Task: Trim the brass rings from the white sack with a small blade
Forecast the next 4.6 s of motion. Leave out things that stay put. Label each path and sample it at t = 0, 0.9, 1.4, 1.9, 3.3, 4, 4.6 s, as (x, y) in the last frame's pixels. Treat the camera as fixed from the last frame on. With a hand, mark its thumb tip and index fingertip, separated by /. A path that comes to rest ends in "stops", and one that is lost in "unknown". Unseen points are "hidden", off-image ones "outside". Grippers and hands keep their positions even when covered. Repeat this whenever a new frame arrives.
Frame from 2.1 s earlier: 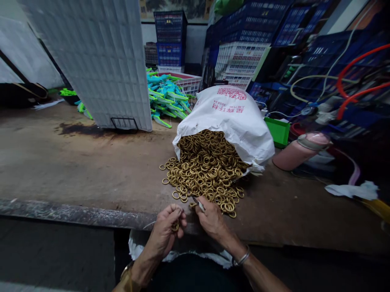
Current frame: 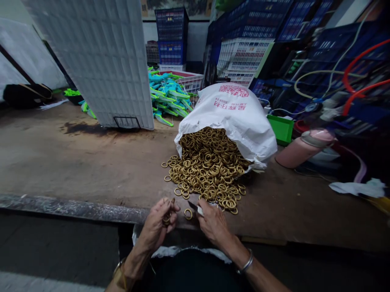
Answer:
small knife with white handle: (197, 208) (197, 207) (200, 199) (202, 199) (179, 194) (186, 194) (205, 195)
handful of brass rings: (167, 217) hidden hidden hidden (160, 216) (165, 216) (175, 206)
brass ring: (188, 214) (188, 206) (189, 207) (189, 206) hidden hidden hidden
left hand: (172, 201)/(173, 207) (187, 206)/(187, 214) (192, 209)/(193, 217) (188, 205)/(187, 214) (162, 199)/(165, 202) (170, 200)/(169, 205) (186, 200)/(185, 196)
right hand: (203, 212)/(198, 209) (190, 204)/(190, 209) (191, 201)/(193, 213) (194, 199)/(195, 210) (186, 199)/(182, 192) (195, 198)/(190, 195) (194, 197)/(196, 205)

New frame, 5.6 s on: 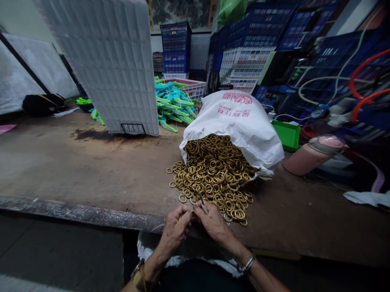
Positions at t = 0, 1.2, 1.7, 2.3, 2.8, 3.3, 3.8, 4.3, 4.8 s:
small knife with white handle: (204, 206) (203, 209) (195, 215) (198, 205) (189, 207) (207, 200) (207, 202) (206, 202) (196, 211)
handful of brass rings: hidden hidden hidden (170, 227) (165, 224) (177, 221) (183, 214) (181, 216) (179, 218)
brass ring: (193, 210) (193, 211) (188, 218) (176, 210) hidden hidden hidden hidden hidden
brass ring: hidden hidden hidden hidden hidden (195, 200) (195, 208) (195, 212) (189, 214)
left hand: (193, 210)/(191, 218) (189, 211)/(189, 219) (190, 212)/(188, 220) (173, 208)/(174, 217) (169, 208)/(173, 206) (183, 204)/(182, 208) (195, 208)/(195, 215) (194, 211)/(192, 217) (192, 210)/(188, 215)
right hand: (195, 205)/(198, 214) (197, 207)/(196, 214) (205, 223)/(195, 215) (204, 210)/(198, 208) (200, 210)/(195, 205) (198, 201)/(200, 208) (197, 203)/(201, 211) (198, 204)/(201, 213) (204, 219)/(195, 212)

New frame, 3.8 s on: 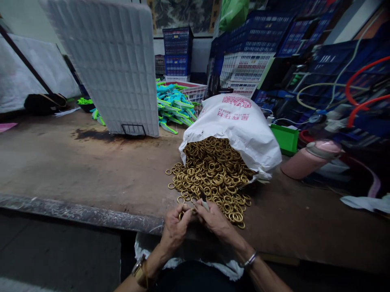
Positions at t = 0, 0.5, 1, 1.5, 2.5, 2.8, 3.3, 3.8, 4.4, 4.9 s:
small knife with white handle: (205, 204) (204, 204) (195, 213) (189, 211) (179, 201) (186, 202) (189, 212) (194, 214) (196, 207) (195, 207)
handful of brass rings: (181, 216) (179, 217) (177, 219) (170, 227) (158, 228) (163, 225) (168, 218) (172, 218) stops
brass ring: (193, 209) (193, 213) (187, 216) (183, 218) hidden hidden hidden hidden hidden hidden
brass ring: (180, 200) (180, 200) (180, 200) (180, 200) (181, 203) (181, 204) (180, 213) (184, 214) stops
left hand: (193, 210)/(193, 216) (192, 212)/(190, 218) (190, 211)/(186, 217) (184, 219)/(181, 226) (162, 211)/(165, 213) (170, 210)/(169, 213) (179, 210)/(179, 209) (185, 214)/(183, 222) (185, 214)/(184, 220) (186, 215)/(184, 224)
right hand: (195, 204)/(199, 213) (196, 205)/(199, 214) (202, 221)/(193, 214) (200, 218)/(194, 210) (189, 205)/(183, 200) (189, 206)/(184, 207) (184, 211)/(186, 220) (186, 211)/(190, 221) (187, 208)/(190, 217) (189, 209)/(190, 215)

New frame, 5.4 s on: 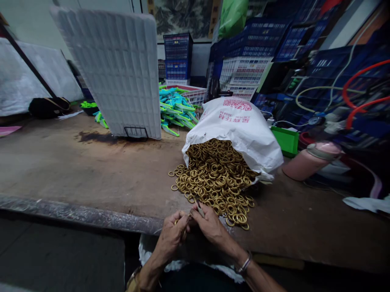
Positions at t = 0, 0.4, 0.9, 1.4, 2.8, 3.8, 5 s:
small knife with white handle: (200, 209) (201, 208) (191, 218) (192, 218) (196, 205) (215, 196) (214, 190)
handful of brass rings: (178, 224) (176, 224) (175, 223) (176, 224) (175, 228) (185, 208) (195, 197)
brass ring: hidden hidden hidden hidden hidden (196, 205) (204, 193)
left hand: (189, 214)/(187, 227) (188, 214)/(187, 226) (186, 213)/(186, 222) (188, 214)/(185, 224) (177, 210)/(183, 212) (196, 203)/(197, 200) (207, 194)/(208, 199)
right hand: (192, 210)/(192, 217) (193, 207)/(194, 214) (201, 226)/(189, 218) (204, 226)/(193, 217) (204, 210)/(201, 203) (207, 196)/(209, 203) (205, 191)/(208, 197)

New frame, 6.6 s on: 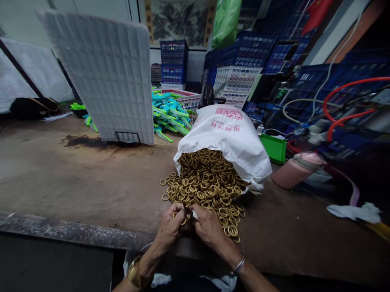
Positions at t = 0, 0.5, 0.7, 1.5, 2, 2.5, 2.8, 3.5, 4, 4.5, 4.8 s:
small knife with white handle: (194, 213) (197, 208) (205, 208) (202, 226) (203, 228) (200, 234) (201, 235) (196, 240) (194, 240) (193, 239) (194, 242)
handful of brass rings: (178, 217) (180, 227) (175, 225) (178, 248) (181, 251) (179, 248) (181, 251) (182, 253) (180, 252) (178, 258) (178, 262)
brass ring: hidden hidden hidden (189, 235) (189, 236) (189, 233) (189, 237) (187, 240) (185, 241) (182, 243) (183, 248)
left hand: (187, 210)/(186, 213) (189, 217)/(186, 224) (181, 217)/(180, 221) (184, 228)/(186, 235) (189, 230)/(185, 235) (185, 229)/(185, 235) (189, 233)/(189, 239) (188, 233)/(188, 241) (188, 236)/(187, 244) (187, 242)/(185, 249) (187, 246)/(184, 252)
right hand: (199, 219)/(191, 216) (205, 213)/(199, 210) (210, 213)/(204, 210) (192, 228)/(189, 238) (194, 231)/(196, 240) (189, 233)/(188, 233) (192, 231)/(191, 239) (203, 245)/(194, 242) (205, 245)/(196, 240) (206, 239)/(199, 236) (207, 245)/(197, 240)

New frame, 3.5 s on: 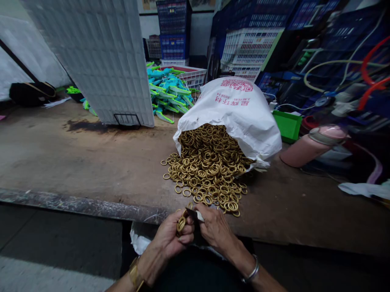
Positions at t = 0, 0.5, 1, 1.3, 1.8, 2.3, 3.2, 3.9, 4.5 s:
small knife with white handle: (196, 214) (193, 214) (193, 213) (194, 215) (200, 209) (206, 213) (210, 211) (203, 206) (194, 217)
handful of brass rings: (181, 224) (180, 224) (177, 228) (177, 232) (179, 249) (166, 241) hidden hidden hidden
brass ring: (186, 213) (184, 215) (182, 216) (182, 220) hidden hidden hidden hidden hidden
brass ring: hidden hidden hidden hidden hidden hidden (198, 210) (192, 215) (187, 219)
left hand: (188, 208)/(187, 214) (188, 210)/(186, 217) (186, 215)/(184, 221) (185, 218)/(183, 224) (188, 232)/(184, 238) (169, 231)/(168, 232) (185, 226)/(186, 226) (192, 215)/(191, 221) (189, 214)/(186, 220)
right hand: (202, 218)/(194, 215) (204, 218)/(195, 214) (205, 213)/(199, 211) (206, 218)/(197, 214) (211, 218)/(202, 213) (210, 215)/(207, 210) (202, 210)/(201, 216) (193, 209)/(197, 219) (202, 224)/(193, 221)

